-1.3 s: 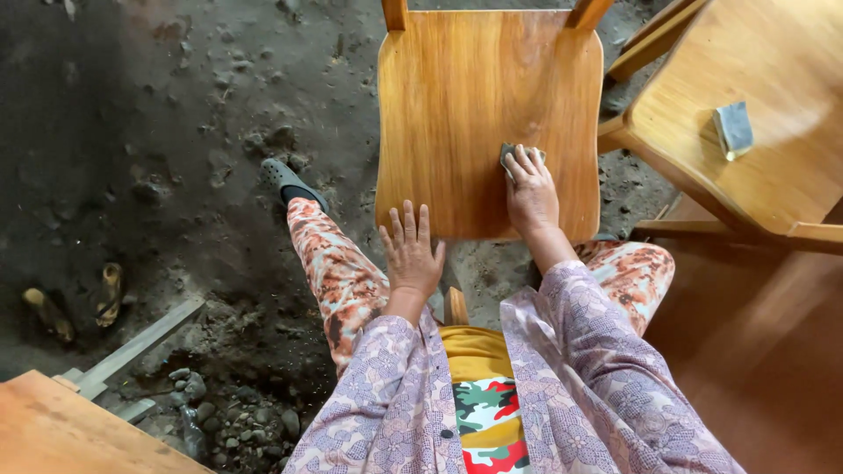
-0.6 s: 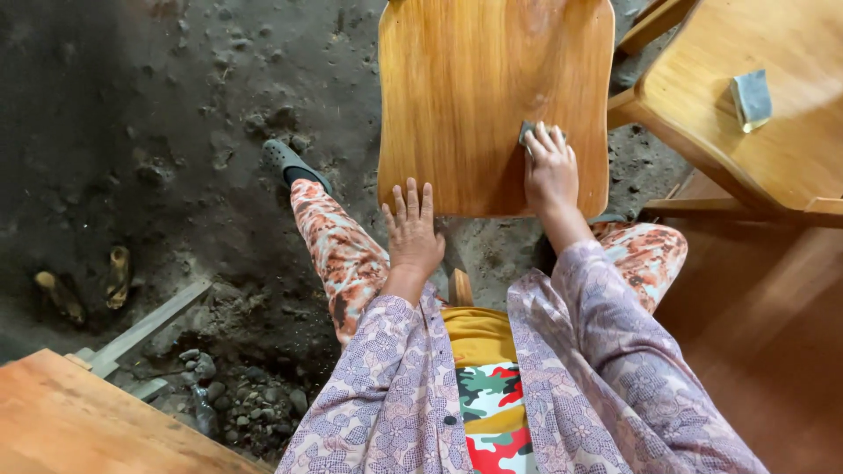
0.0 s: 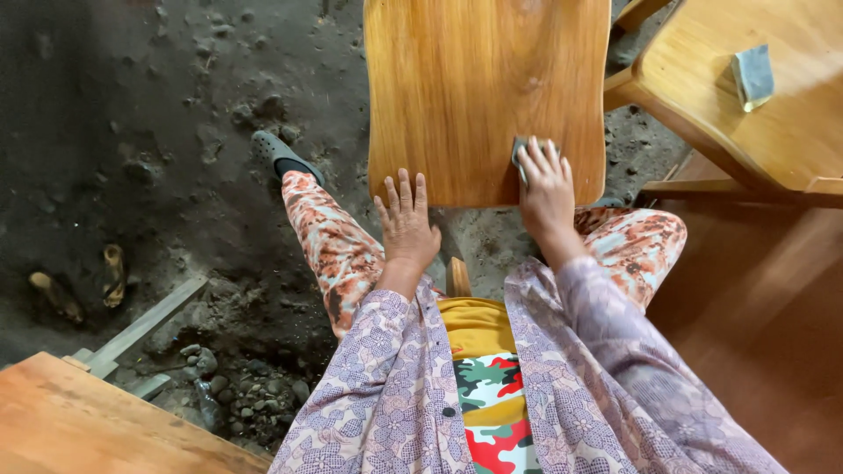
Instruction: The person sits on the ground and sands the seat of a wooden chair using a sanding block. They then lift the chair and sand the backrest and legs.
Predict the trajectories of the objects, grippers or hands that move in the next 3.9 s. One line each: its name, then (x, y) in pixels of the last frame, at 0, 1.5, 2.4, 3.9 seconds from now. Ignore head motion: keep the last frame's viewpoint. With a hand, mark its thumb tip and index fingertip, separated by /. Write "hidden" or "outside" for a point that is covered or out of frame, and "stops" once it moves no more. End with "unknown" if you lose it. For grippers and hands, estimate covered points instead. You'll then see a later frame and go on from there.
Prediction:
grey sandpaper-wrapped sanding sponge: (531, 155) (523, 205) (492, 175) (387, 29)
left hand: (433, 230)/(420, 175) (433, 231)/(421, 175) (448, 190)/(412, 172) (405, 48)/(393, 7)
right hand: (520, 174)/(519, 149) (513, 226)/(512, 195) (498, 167)/(509, 157) (524, 135)/(539, 104)

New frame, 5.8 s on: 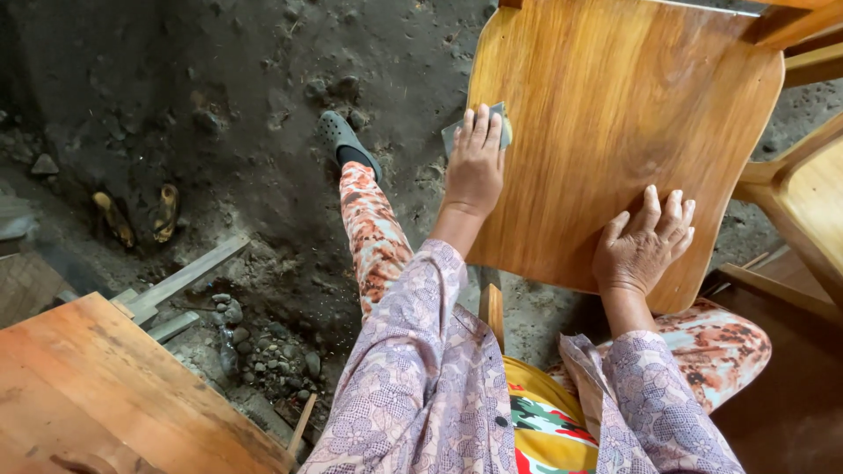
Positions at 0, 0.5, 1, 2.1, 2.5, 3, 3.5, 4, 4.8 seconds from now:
grey sandpaper-wrapped sanding sponge: (479, 132) (488, 217) (486, 227) (495, 200) (507, 160) (498, 136) (480, 215) (499, 116) (506, 136)
left hand: (497, 147)/(497, 114) (498, 230)/(511, 201) (511, 242)/(514, 213) (521, 221)/(525, 185) (535, 183)/(538, 152) (523, 155)/(527, 126) (502, 234)/(510, 204) (523, 141)/(528, 106) (528, 157)/(537, 121)

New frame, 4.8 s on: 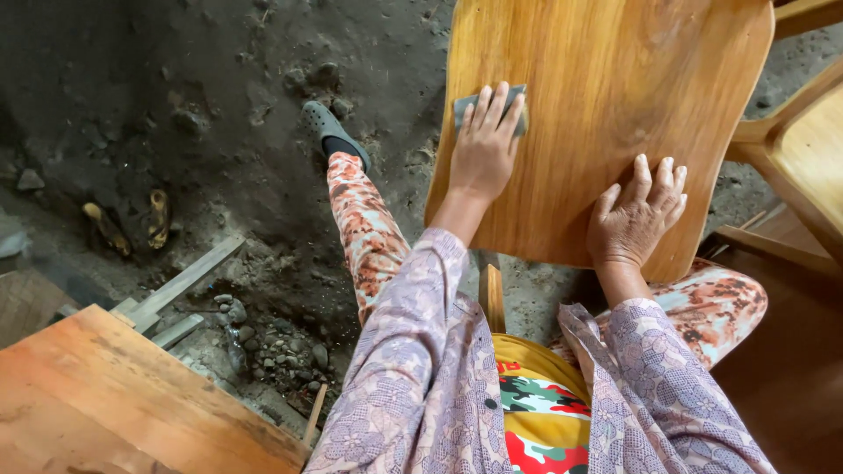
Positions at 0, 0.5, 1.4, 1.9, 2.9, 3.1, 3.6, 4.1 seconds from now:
grey sandpaper-wrapped sanding sponge: (490, 113) (477, 205) (481, 174) (492, 172) (498, 247) (520, 207) (538, 198) (555, 123)
left hand: (514, 134)/(520, 95) (495, 221)/(507, 193) (503, 188)/(515, 158) (519, 191)/(526, 160) (521, 267)/(532, 240) (539, 228)/(555, 200) (553, 222)/(571, 189) (572, 147)/(589, 113)
right hand: (615, 191)/(639, 160) (617, 191)/(640, 159) (610, 192)/(639, 158) (610, 191)/(639, 157) (628, 235)/(663, 209) (633, 236)/(671, 210) (642, 242)/(669, 215) (647, 247)/(668, 220)

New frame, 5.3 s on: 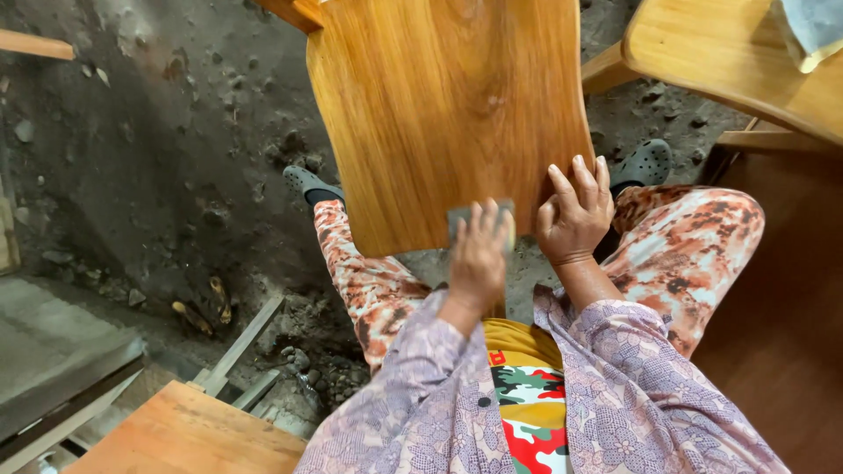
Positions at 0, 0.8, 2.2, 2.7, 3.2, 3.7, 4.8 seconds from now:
grey sandpaper-wrapped sanding sponge: (481, 224) (504, 214) (533, 122) (530, 122) (535, 180) (520, 4) (464, 24)
left hand: (499, 247)/(508, 213) (520, 236)/(536, 205) (552, 141)/(570, 103) (547, 139)/(569, 106) (550, 204)/(568, 171) (530, 29)/outside (490, 44)/outside
right hand: (557, 195)/(549, 166) (556, 192)/(548, 168) (596, 182)/(587, 164) stops

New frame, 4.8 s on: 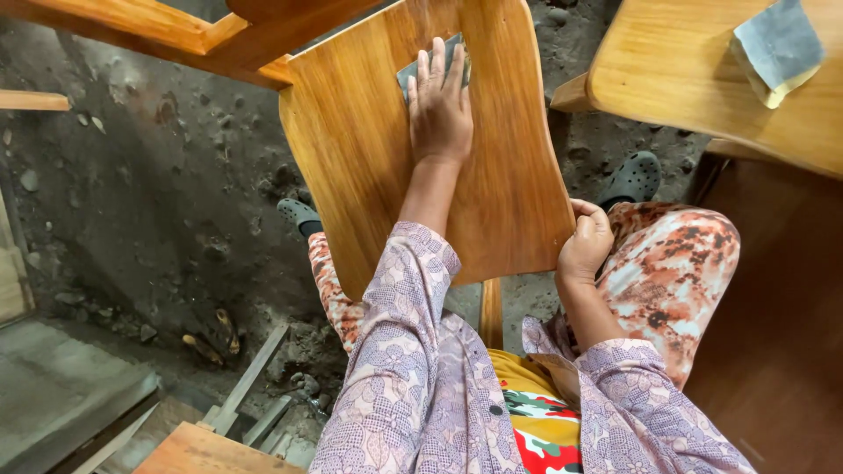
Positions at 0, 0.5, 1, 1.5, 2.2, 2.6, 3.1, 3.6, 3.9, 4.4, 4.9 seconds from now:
grey sandpaper-wrapped sanding sponge: (433, 71) (452, 208) (395, 37) (425, 193) (417, 229) (403, 170) (372, 51) (402, 189) (402, 221) (277, 286) (116, 234)
left hand: (461, 87)/(460, 46) (475, 227)/(479, 193) (423, 48)/(419, 9) (455, 206)/(448, 176) (444, 245)/(443, 217) (433, 182)/(426, 152) (404, 61)/(393, 24) (430, 205)/(430, 176) (403, 230)/(410, 208) (248, 269)/(277, 274) outside/(43, 270)
right hand: (580, 220)/(570, 201) (585, 222)/(575, 203) (588, 222)/(576, 207) (592, 213)/(581, 197) (556, 193)/(576, 191) (565, 192)/(581, 189) (571, 197)/(582, 194) (564, 185)/(577, 184) (532, 204)/(567, 167) (276, 297)/(288, 276) (167, 243)/(192, 241)

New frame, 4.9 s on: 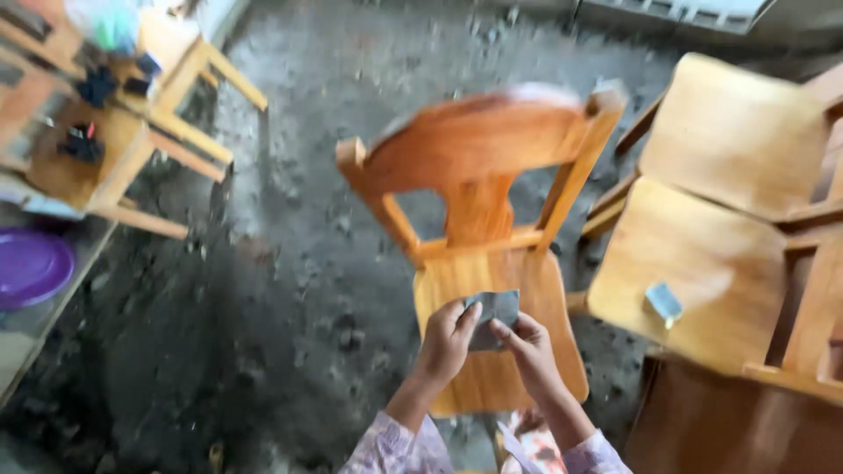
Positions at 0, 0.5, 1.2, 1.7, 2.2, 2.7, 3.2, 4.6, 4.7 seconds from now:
grey sandpaper-wrapped sanding sponge: (491, 319) (557, 155) (516, 77) (477, 101) (396, 97) (532, 67) (366, 104) (548, 89) (536, 92)
left hand: (476, 306)/(472, 325) (404, 172)/(383, 104) (416, 166)/(382, 154) (404, 171)/(383, 150) (405, 166)/(388, 147) (405, 170)/(385, 146) (359, 145)/(394, 93) (528, 92)/(556, 92) (509, 90)/(542, 87)
right hand: (495, 325)/(493, 327) (572, 164)/(561, 159) (517, 97)/(521, 78) (494, 133)/(498, 121) (389, 116)/(386, 101) (526, 72)/(530, 69) (353, 109)/(353, 91) (362, 124)/(425, 140) (366, 131)/(424, 147)

